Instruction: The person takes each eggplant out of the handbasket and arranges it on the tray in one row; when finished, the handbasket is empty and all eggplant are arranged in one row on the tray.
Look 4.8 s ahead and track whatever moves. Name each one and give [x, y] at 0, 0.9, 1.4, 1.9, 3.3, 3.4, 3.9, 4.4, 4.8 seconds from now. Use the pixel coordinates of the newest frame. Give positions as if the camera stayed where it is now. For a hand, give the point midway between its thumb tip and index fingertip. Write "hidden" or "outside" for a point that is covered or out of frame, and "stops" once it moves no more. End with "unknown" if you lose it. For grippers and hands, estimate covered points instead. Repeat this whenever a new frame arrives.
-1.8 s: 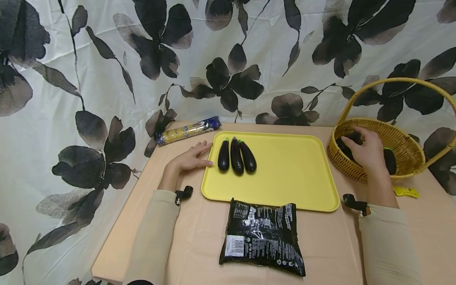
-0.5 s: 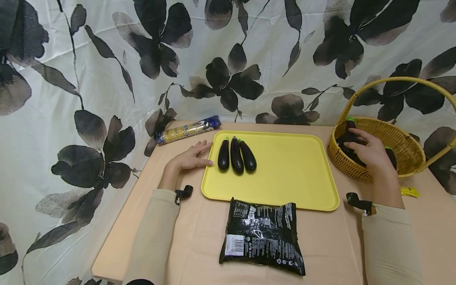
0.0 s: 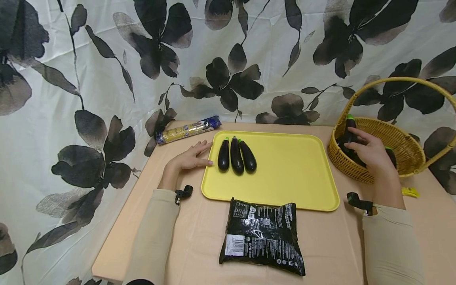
dark purple eggplant with green stem: [350, 133] [360, 128] [352, 126] [336, 126] [293, 136] [290, 138] [279, 146] [272, 151] [268, 152]
right hand: [349, 132] [355, 126] [347, 127] [334, 128] [291, 138] [288, 140] [277, 147] [269, 150] [265, 152]

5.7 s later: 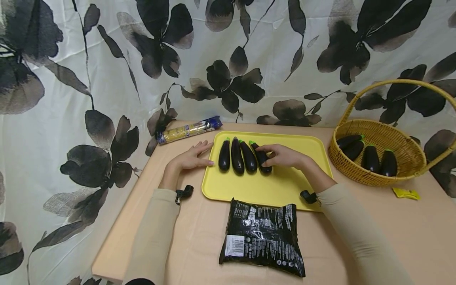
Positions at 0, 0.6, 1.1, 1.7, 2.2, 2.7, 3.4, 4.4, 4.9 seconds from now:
right hand: [258, 157] [257, 156] [274, 138] [309, 128] [337, 126] [350, 129] [364, 137] [367, 148] [365, 152]

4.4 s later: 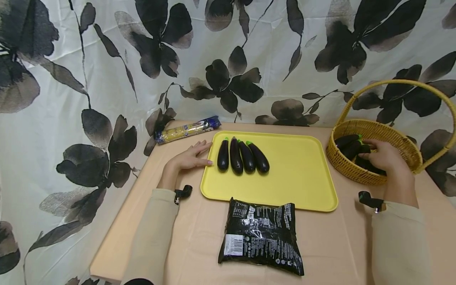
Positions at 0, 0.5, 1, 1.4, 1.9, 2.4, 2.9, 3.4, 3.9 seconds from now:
dark purple eggplant with green stem: [365, 157] [364, 158] [364, 157] [365, 156] [370, 139] [357, 136] [347, 131] [314, 136] [301, 144]
right hand: [364, 147] [362, 151] [360, 150] [363, 147] [372, 124] [358, 124] [345, 122] [310, 130] [296, 139]

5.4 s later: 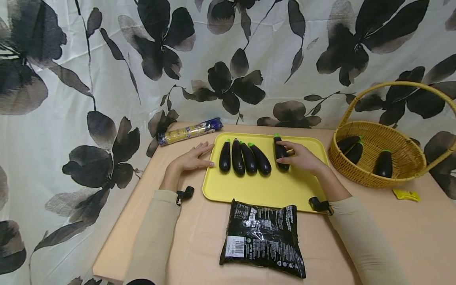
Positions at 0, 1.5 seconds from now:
dark purple eggplant with green stem: [281, 155] [273, 159]

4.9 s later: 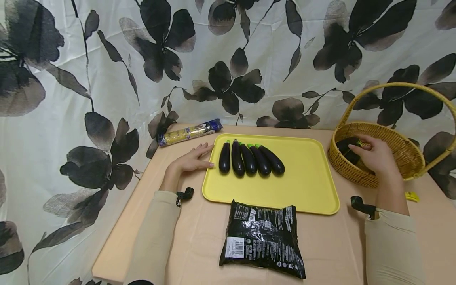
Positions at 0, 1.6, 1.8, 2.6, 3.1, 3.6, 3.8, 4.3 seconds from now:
dark purple eggplant with green stem: [346, 144] hidden [348, 143] [364, 143] [358, 138] [350, 134] [345, 133] [331, 136]

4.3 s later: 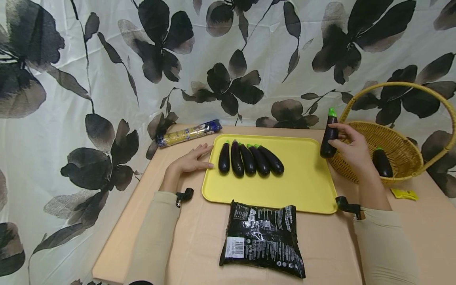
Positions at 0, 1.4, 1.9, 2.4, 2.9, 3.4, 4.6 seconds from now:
dark purple eggplant with green stem: [330, 135] [298, 149] [290, 155] [287, 159] stops
right hand: [331, 132] [296, 146] [288, 151] [284, 154] [282, 156] [282, 157] [318, 130]

